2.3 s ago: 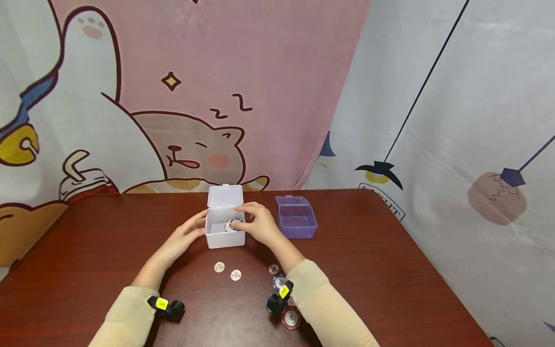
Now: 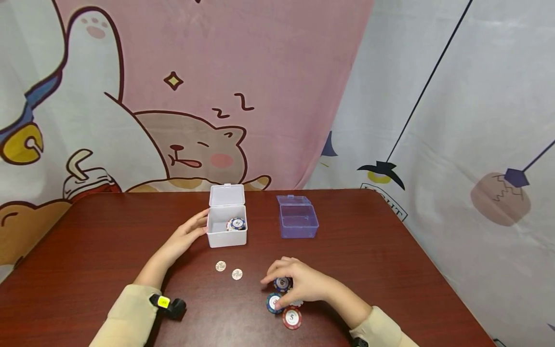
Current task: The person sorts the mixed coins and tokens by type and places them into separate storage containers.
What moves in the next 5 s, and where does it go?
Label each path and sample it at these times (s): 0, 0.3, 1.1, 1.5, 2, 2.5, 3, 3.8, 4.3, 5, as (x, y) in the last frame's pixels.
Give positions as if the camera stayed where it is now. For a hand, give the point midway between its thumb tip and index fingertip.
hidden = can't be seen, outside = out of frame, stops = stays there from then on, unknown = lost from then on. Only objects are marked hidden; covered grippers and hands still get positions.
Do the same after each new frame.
teal-blue poker chip: (275, 303) (275, 303) (275, 302) (273, 297) (266, 281) (258, 260) (251, 240) (240, 220) (237, 217) (235, 218)
right hand: (274, 298) (277, 304) (278, 306) (276, 300) (269, 283) (261, 263) (253, 243) (243, 221) (240, 217) (239, 218)

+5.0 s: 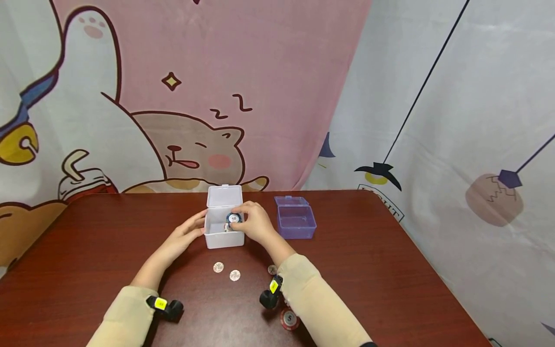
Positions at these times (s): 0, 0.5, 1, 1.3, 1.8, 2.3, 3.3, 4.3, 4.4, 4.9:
right hand: (237, 219) (237, 219) (241, 222) (246, 229) (256, 245) (266, 261) (283, 283) stops

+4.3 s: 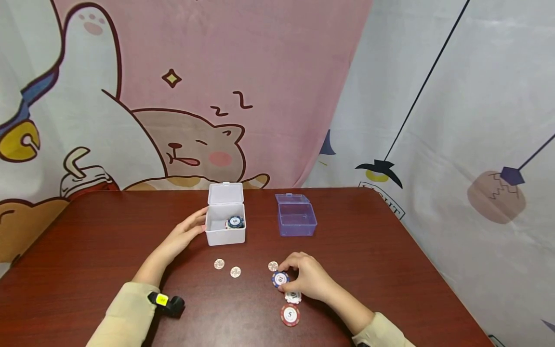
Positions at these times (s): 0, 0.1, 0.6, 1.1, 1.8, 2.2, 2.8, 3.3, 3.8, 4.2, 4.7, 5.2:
purple poker chip: (281, 280) (281, 279) (281, 276) (274, 263) (259, 235) (247, 222) (236, 213) (233, 214) (233, 221) stops
right hand: (285, 282) (285, 281) (285, 279) (278, 265) (263, 238) (251, 223) (240, 214) (237, 215) (237, 214) (239, 215) (247, 224) (255, 241)

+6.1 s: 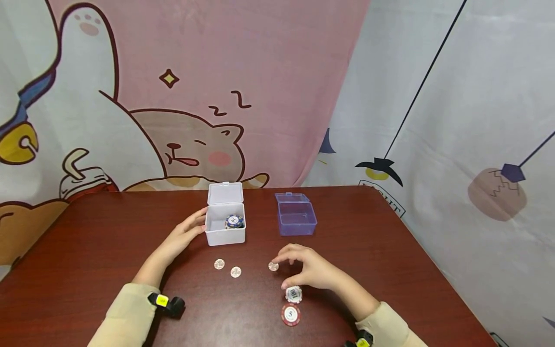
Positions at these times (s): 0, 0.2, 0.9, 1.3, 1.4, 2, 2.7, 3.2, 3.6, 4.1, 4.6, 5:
white poker chip: (293, 294) (293, 294) (293, 294) (293, 294) (293, 294) (290, 285) (276, 266) (264, 251) (256, 238) (246, 221) (237, 214) (235, 213)
right hand: (283, 276) (289, 282) (296, 297) (297, 299) (297, 299) (294, 289) (280, 270) (268, 256) (260, 241) (249, 225) (241, 216) (237, 216)

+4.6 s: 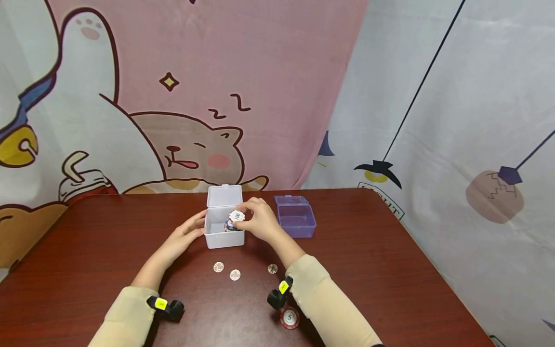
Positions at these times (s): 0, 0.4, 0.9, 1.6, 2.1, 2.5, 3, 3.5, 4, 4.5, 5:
right hand: (241, 218) (237, 218) (233, 219) (238, 218) (246, 232) (250, 252) (259, 272) (273, 291) (287, 309) (292, 322) (294, 325)

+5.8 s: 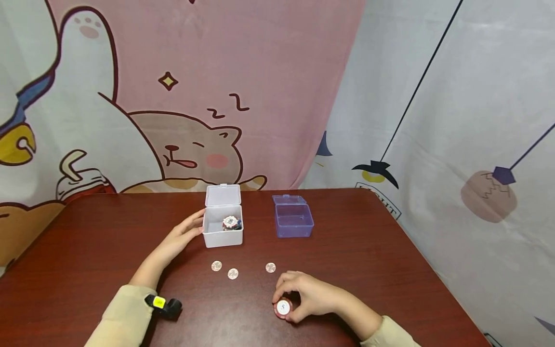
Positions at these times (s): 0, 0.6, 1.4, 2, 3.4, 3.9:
red poker chip: (283, 307) (278, 282) (262, 249) (249, 231) (233, 217) (232, 222)
right hand: (287, 313) (281, 287) (263, 252) (252, 233) (235, 218) (235, 217)

